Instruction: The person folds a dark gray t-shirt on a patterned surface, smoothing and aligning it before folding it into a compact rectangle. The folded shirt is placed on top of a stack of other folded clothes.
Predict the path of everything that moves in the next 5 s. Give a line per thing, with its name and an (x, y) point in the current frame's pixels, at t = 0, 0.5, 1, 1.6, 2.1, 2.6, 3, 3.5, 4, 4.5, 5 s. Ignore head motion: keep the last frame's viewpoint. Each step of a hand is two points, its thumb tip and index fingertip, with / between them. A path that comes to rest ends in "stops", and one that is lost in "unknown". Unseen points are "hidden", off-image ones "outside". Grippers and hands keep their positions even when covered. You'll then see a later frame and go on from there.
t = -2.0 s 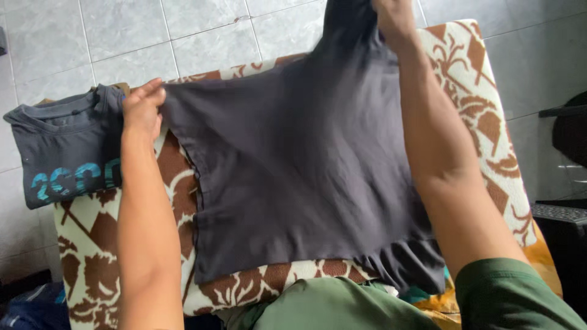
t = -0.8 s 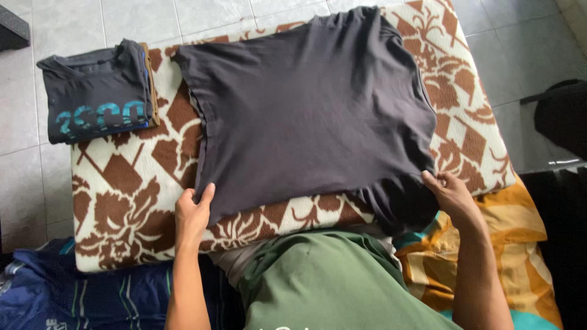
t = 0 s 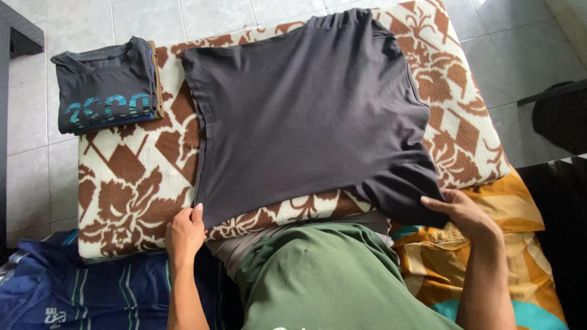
plain dark gray t-shirt: (310, 119) (310, 127) (311, 121) (310, 113) (307, 112) (306, 99) (298, 103) (277, 97) (270, 103) (277, 106) (271, 110)
left hand: (200, 204)/(198, 218) (200, 212)/(195, 221) (212, 136)/(200, 143) (205, 115)/(193, 113) (186, 89)/(180, 97) (207, 119)/(196, 129) (215, 158)/(196, 158) (214, 181)/(197, 188) (205, 207)/(195, 218) (214, 191)/(193, 193) (207, 215)/(198, 220)
right hand: (424, 201)/(418, 203) (420, 224)/(424, 215) (422, 103)/(423, 117) (422, 82)/(436, 71) (398, 15)/(408, 18) (264, 22)/(252, 4) (200, 64)/(179, 56) (192, 50)/(182, 52) (198, 27)/(189, 18) (194, 47)/(206, 36) (172, 36)/(171, 23)

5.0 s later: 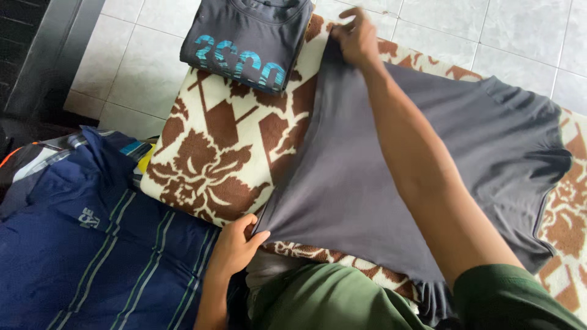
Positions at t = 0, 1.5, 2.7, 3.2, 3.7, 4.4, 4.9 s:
plain dark gray t-shirt: (390, 174) (432, 204) (425, 194) (431, 194) (430, 154) (442, 155) (433, 152)
left hand: (268, 234)/(255, 231) (283, 187)/(266, 186) (285, 208)/(260, 197) (270, 172)/(265, 163) (294, 109)/(290, 121) (295, 159)/(286, 154) (302, 171)/(285, 160)
right hand: (336, 30)/(343, 15) (552, 315)/(543, 320) outside/(450, 327) (550, 321)/(537, 308) outside/(582, 188) (547, 263)/(547, 262) (516, 258)/(537, 257)

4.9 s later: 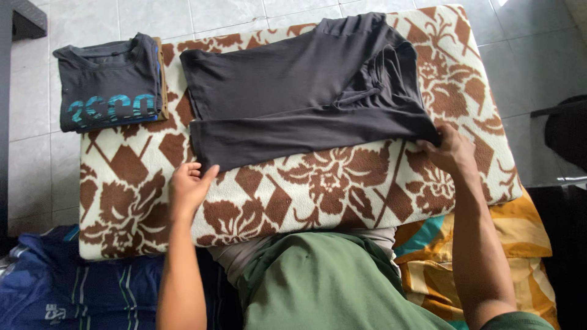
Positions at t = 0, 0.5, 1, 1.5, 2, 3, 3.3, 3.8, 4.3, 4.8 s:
plain dark gray t-shirt: (303, 99) (307, 100) (305, 126) (307, 125) (300, 123) (302, 116) (303, 117) (305, 122) (302, 125) (295, 120)
left hand: (212, 172)/(197, 171) (213, 156)/(200, 159) (196, 179)/(177, 176) (215, 171)/(188, 143) (209, 158)/(195, 151) (194, 154)/(176, 160) (197, 180)/(188, 185) (192, 194)/(187, 192) (197, 176)/(186, 184) (193, 175)/(175, 183)
right hand: (419, 142)/(435, 133) (433, 133)/(432, 136) (427, 163)/(433, 162) (406, 130)/(425, 123) (388, 82)/(397, 77) (423, 146)/(439, 139) (435, 156)/(442, 162) (439, 157)/(434, 160) (385, 138)/(392, 121) (300, 133)/(301, 105)

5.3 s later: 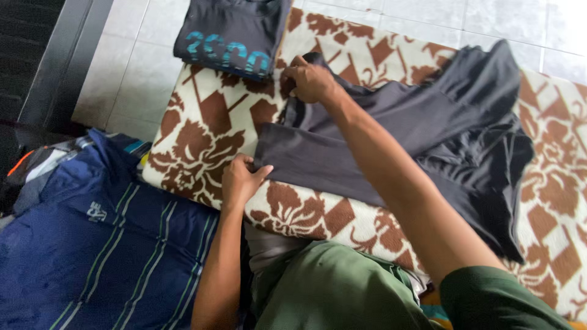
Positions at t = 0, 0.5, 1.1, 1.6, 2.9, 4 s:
plain dark gray t-shirt: (396, 145) (401, 129) (395, 147) (395, 153) (403, 147) (409, 169)
left hand: (271, 167)/(249, 160) (270, 171)/(249, 162) (269, 150)/(253, 152) (280, 134)/(277, 117) (359, 164)/(346, 131) (452, 142)/(441, 125)
right hand: (290, 94)/(283, 79) (283, 88)/(288, 75) (284, 156)/(293, 123) (302, 141)/(312, 134) (510, 233)/(545, 225) (497, 146)/(501, 152)

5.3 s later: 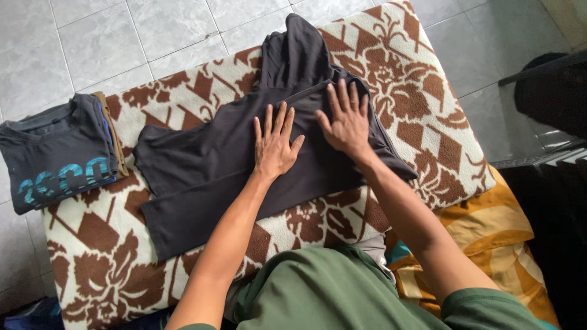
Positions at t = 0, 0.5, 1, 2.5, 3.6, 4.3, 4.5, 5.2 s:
plain dark gray t-shirt: (280, 156) (274, 156) (263, 155) (266, 155) (274, 150) (265, 159) (256, 159) (261, 157)
left hand: (302, 137)/(290, 108) (289, 112)/(278, 94) (285, 116)/(277, 113) (331, 172)/(325, 139) (294, 151)/(287, 150) (321, 183)/(296, 150) (293, 193)/(267, 160) (162, 144)/(156, 132)
right hand: (319, 113)/(332, 86) (337, 95)/(333, 69) (347, 103)/(341, 93) (339, 155)/(348, 129) (322, 161)/(347, 125) (324, 158)/(346, 124) (322, 160)/(344, 128) (242, 105)/(234, 94)

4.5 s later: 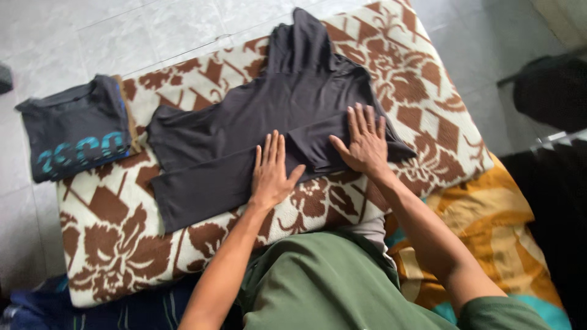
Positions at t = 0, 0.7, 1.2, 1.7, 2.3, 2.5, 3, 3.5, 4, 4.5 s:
plain dark gray t-shirt: (268, 133) (272, 136) (271, 132) (280, 127) (278, 128) (280, 127) (280, 124) (276, 122) (276, 126) (273, 136)
left hand: (303, 166)/(279, 133) (180, 121)/(174, 110) (164, 107)/(145, 106) (149, 106)/(158, 105) (157, 113)/(157, 106) (157, 111)/(156, 106) (160, 113)/(161, 101) (126, 88)/(124, 89) (182, 142)/(169, 136) (211, 150)/(177, 138)
right hand: (332, 138)/(354, 108) (257, 83)/(249, 72) (257, 77)/(255, 68) (191, 143)/(181, 126) (183, 143)/(171, 121) (186, 142)/(172, 120) (188, 142)/(170, 122) (176, 150)/(165, 121) (180, 149)/(170, 110) (284, 111)/(279, 86)

